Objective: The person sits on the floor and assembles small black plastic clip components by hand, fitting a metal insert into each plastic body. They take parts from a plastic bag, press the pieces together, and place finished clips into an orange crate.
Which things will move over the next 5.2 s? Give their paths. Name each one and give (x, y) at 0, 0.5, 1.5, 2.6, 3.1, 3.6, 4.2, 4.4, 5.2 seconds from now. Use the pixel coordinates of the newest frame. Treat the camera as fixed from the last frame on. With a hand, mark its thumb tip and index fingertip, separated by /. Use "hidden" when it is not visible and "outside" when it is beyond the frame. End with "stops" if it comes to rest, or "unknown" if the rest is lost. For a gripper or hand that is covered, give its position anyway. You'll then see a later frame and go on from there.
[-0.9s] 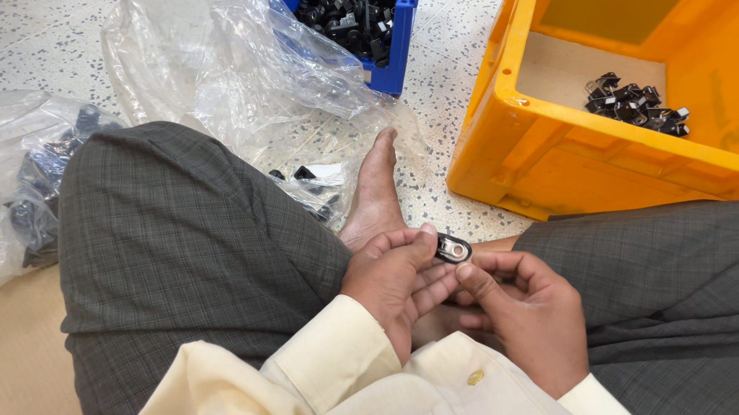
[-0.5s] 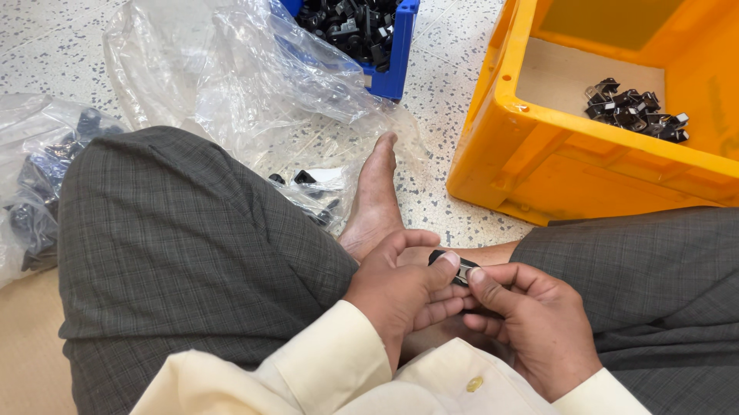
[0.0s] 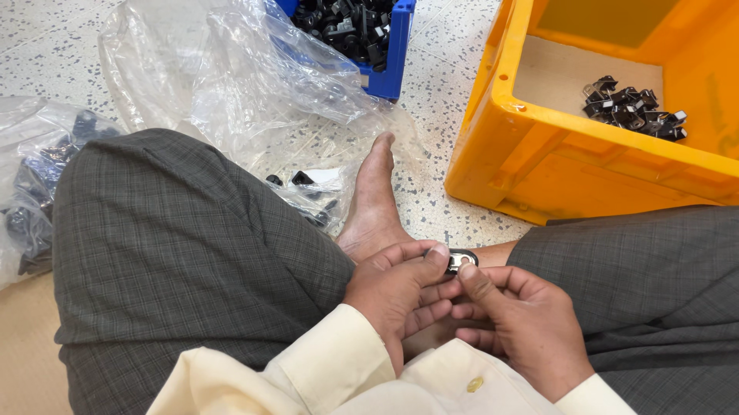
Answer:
black oval plastic clip body: hidden hidden hidden hidden hidden (375, 167) (426, 273) stops
small black and silver metal insert: hidden hidden hidden hidden hidden (639, 167) (601, 234) (608, 234) (584, 217)
left hand: (441, 251)/(437, 249) (448, 255)/(436, 246) (456, 273)/(447, 256) (303, 164)/(303, 161) (310, 165)/(306, 154) (377, 162)/(381, 149) (419, 260)/(427, 254) (420, 260)/(425, 250) (428, 264)/(420, 256)
right hand: (474, 269)/(464, 280) (478, 271)/(469, 274) (483, 270)/(469, 267) (401, 64)/(314, 124) (430, 45)/(333, 101) (640, 130)/(637, 116) (610, 247)/(628, 235) (586, 255)/(621, 227) (562, 226)/(580, 210)

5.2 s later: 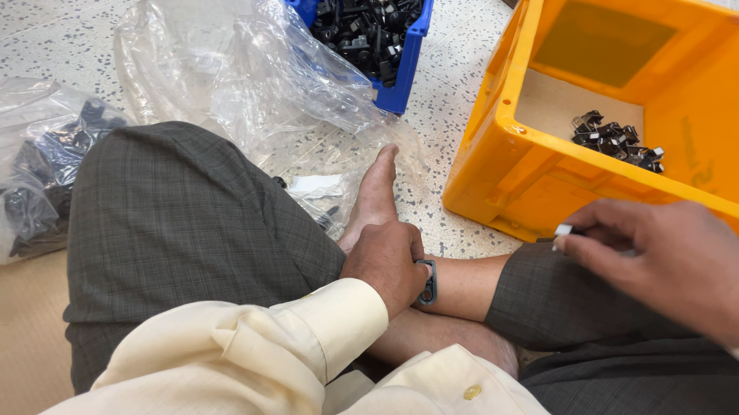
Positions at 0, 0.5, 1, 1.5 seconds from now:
black oval plastic clip body: (427, 281) (431, 281) (477, 284) (479, 291)
small black and silver metal insert: (570, 235) (556, 275) (499, 267) (493, 272)
left hand: (425, 271)/(417, 263) (427, 267)/(418, 262) (462, 265)/(459, 276) (464, 270)/(463, 276)
right hand: (551, 242)/(567, 229) (542, 281)/(550, 258) (505, 279)/(510, 267) (491, 279)/(506, 267)

